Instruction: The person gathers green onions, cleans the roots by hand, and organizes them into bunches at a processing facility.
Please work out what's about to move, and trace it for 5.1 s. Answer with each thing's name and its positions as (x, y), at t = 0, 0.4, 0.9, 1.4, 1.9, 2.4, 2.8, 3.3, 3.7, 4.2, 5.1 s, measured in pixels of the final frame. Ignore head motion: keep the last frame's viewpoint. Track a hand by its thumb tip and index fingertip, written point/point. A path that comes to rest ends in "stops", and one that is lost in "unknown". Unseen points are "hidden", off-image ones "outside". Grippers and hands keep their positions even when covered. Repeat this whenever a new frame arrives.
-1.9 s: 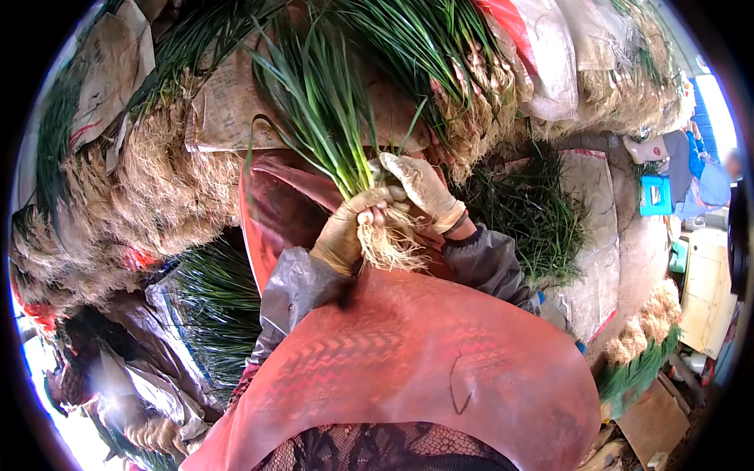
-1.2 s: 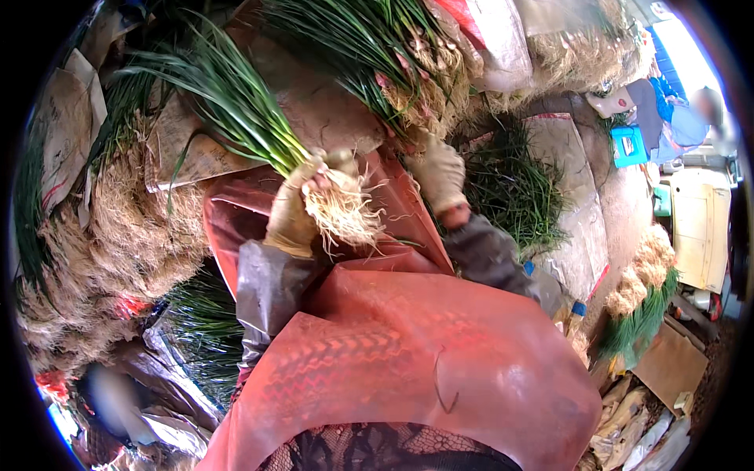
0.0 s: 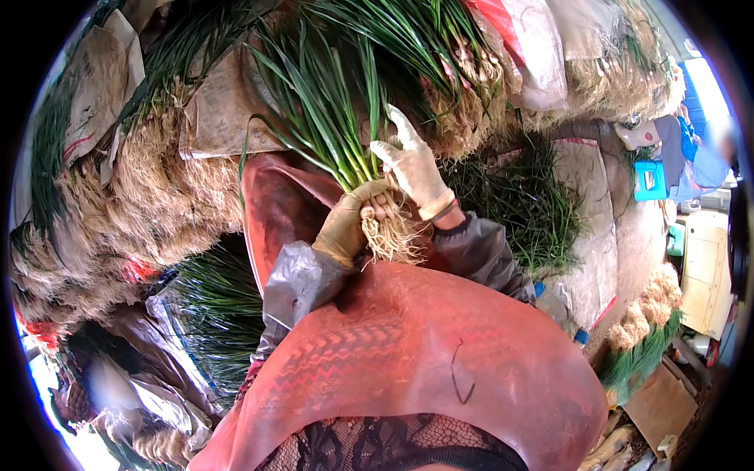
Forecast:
thick bunch of green onions: (351, 165) (354, 162) (347, 161) (351, 159) (331, 143) (336, 130) (353, 135) (328, 145) (353, 133) (342, 142) (311, 148)
left hand: (381, 178)/(390, 185) (379, 176)/(394, 179) (371, 175)/(387, 176) (381, 179)/(402, 171) (376, 159)/(382, 155) (379, 158)/(390, 163) (382, 157)/(390, 163) (354, 171)/(370, 165) (389, 151)/(401, 146) (372, 165)/(390, 149) (329, 168)/(347, 171)
right hand: (374, 145)/(387, 111) (383, 136)/(371, 135) (372, 135)/(373, 132) (419, 202)/(424, 161) (380, 131)/(389, 128) (366, 115)/(373, 119) (426, 114)/(432, 116) (443, 122)/(455, 109) (410, 129)/(414, 119) (451, 80)/(460, 73) (452, 46)/(430, 53)

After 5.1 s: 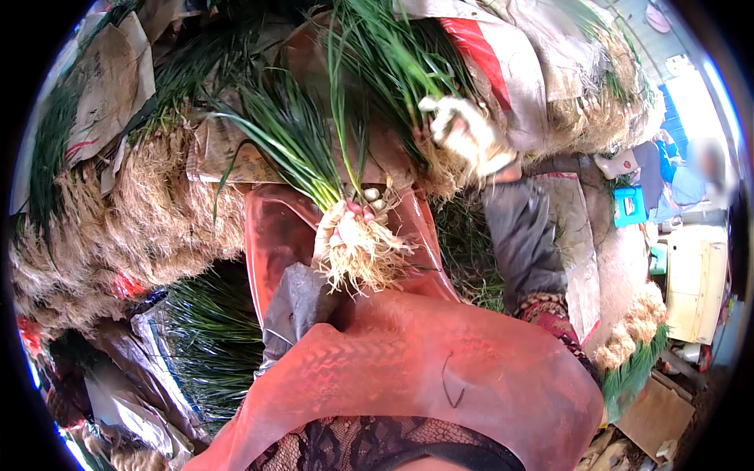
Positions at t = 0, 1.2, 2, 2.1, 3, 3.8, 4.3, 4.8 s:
thick bunch of green onions: (320, 183) (328, 196) (368, 158) (368, 163) (341, 169) (353, 173) (342, 177) (346, 177)
left hand: (336, 203)/(351, 206) (349, 213)/(363, 201) (404, 177)/(417, 173) (399, 177)/(408, 175) (370, 185)/(382, 175) (379, 184)/(387, 182) (360, 191)/(379, 178) (368, 187)/(381, 195)
right hand: (452, 98)/(431, 103) (374, 161)/(392, 158) (432, 177)/(439, 171) (433, 162)/(436, 160) (424, 116)/(431, 120) (387, 152)/(394, 149) (399, 160)/(421, 151) (399, 153)/(396, 151)

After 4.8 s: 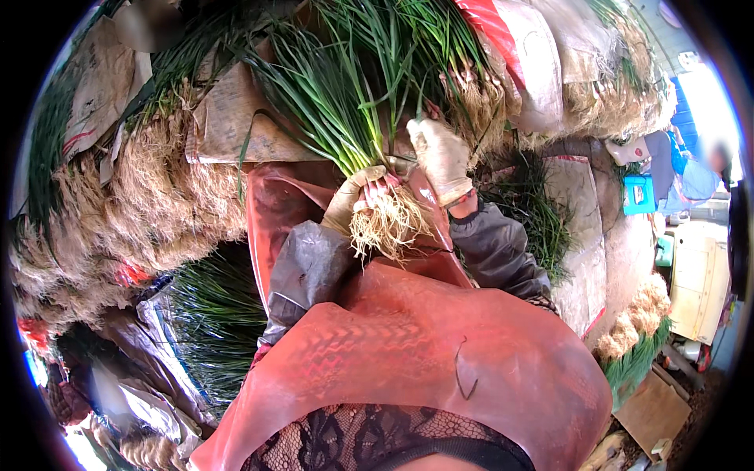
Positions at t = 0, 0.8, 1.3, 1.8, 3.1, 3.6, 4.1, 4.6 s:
left hand: (380, 165)/(393, 173) (388, 178)/(400, 181) (363, 181)/(382, 177) (357, 173)/(376, 164) (361, 177)/(368, 196) (371, 184)/(388, 186) (374, 183)/(395, 183) (346, 182)/(377, 177)
right hand: (413, 129)/(410, 127) (405, 131)/(406, 143) (561, 100)/(553, 93) (431, 105)/(444, 102) (404, 142)/(386, 145) (396, 150)/(390, 159) (397, 143)/(403, 142) (426, 122)/(442, 117)

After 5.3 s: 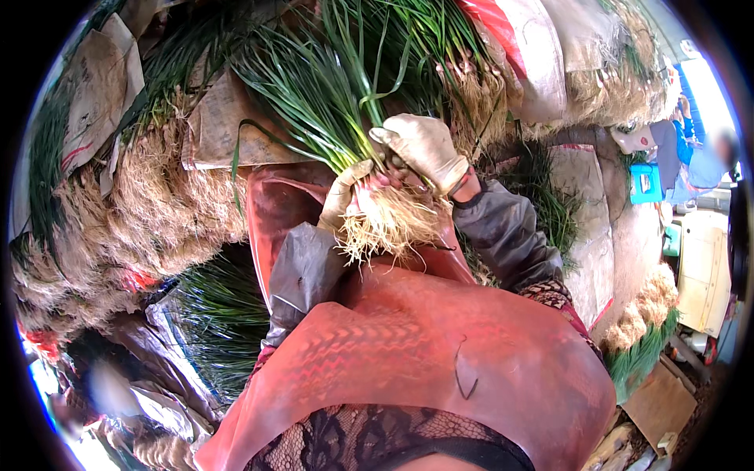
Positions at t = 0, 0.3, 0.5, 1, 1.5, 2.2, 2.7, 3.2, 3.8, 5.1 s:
thick bunch of green onions: (346, 147) (330, 147) (317, 161) (362, 174) (369, 177) (370, 167) (395, 198) (185, 319) (274, 305) (275, 280)
left hand: (360, 164)/(383, 173) (330, 172)/(353, 143) (324, 185)/(353, 153) (376, 191)/(395, 184) (381, 192)/(406, 192) (382, 179)/(403, 186) (465, 185)/(471, 187) (196, 317)/(199, 302) (292, 303)/(284, 318) (151, 267)/(150, 268)
right hand: (377, 130)/(389, 136) (427, 104)/(426, 100) (456, 154)/(472, 142) (409, 186)/(392, 174) (413, 200)/(425, 186) (422, 182)/(438, 140) (399, 270)/(424, 205) (264, 320)/(236, 299) (307, 285)/(290, 284) (298, 275)/(283, 273)

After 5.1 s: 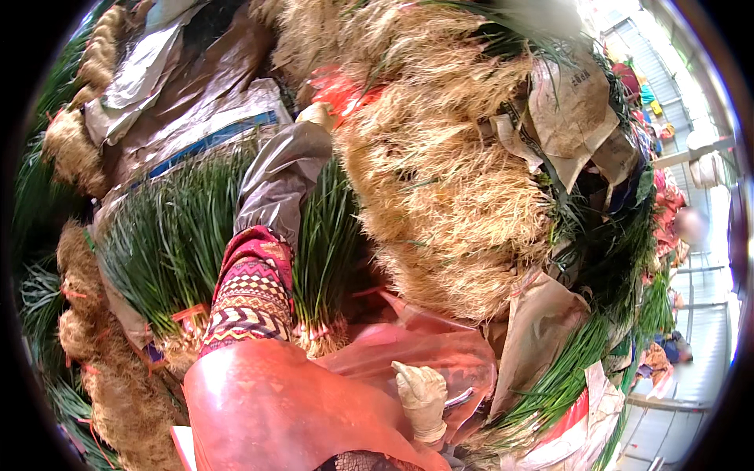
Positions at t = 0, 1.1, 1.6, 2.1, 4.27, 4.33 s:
red plastic tie strip: hidden (209, 276) (231, 279) stops
left hand: (336, 114)/(332, 110) (126, 305)/(126, 302) (157, 253)/(147, 231) (490, 424)/(487, 423) (483, 421)/(469, 432) (483, 419)/(470, 429)
right hand: (399, 378)/(399, 364) (400, 374)/(397, 360) (452, 410)/(457, 398) (494, 403)/(498, 413) (452, 430)/(459, 430) (471, 418)/(479, 419)

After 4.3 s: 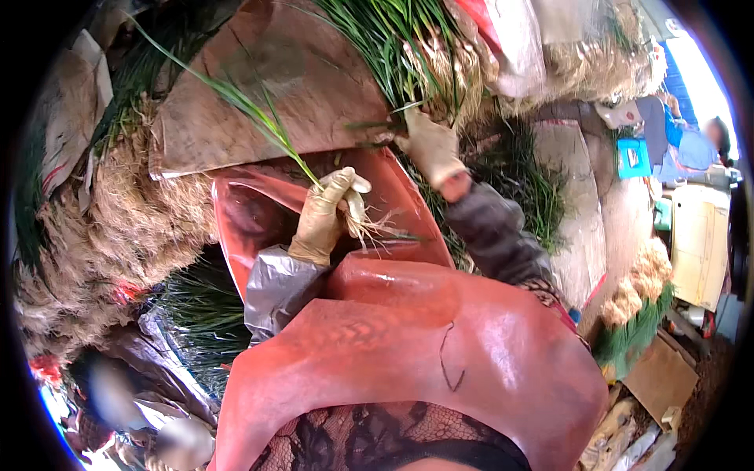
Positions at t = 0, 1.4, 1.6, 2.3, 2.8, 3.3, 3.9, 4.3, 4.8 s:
thin bunch of green onions: (286, 144) (273, 117) (278, 104) (218, 100) (214, 127) (319, 128) (308, 130) (274, 142) (297, 145)
handful of uncleaned green onions: hidden (380, 42) (377, 62) (357, 11) (350, 56) hidden hidden hidden hidden
left hand: (339, 172)/(360, 188) (293, 121)/(316, 109) (308, 106)/(329, 94) (240, 97)/(275, 85) (244, 112)/(273, 94) (346, 132)/(365, 133) (336, 137)/(353, 137) (312, 144)/(330, 140) (342, 158)/(346, 163)
right hand: (401, 142)/(411, 127) (402, 86)/(409, 73) (389, 123)/(397, 95) (394, 36)/(398, 11) (422, 69)/(432, 49) (352, 107)/(349, 100) (327, 106)/(329, 102) (345, 87)/(351, 86) (313, 121)/(328, 108)

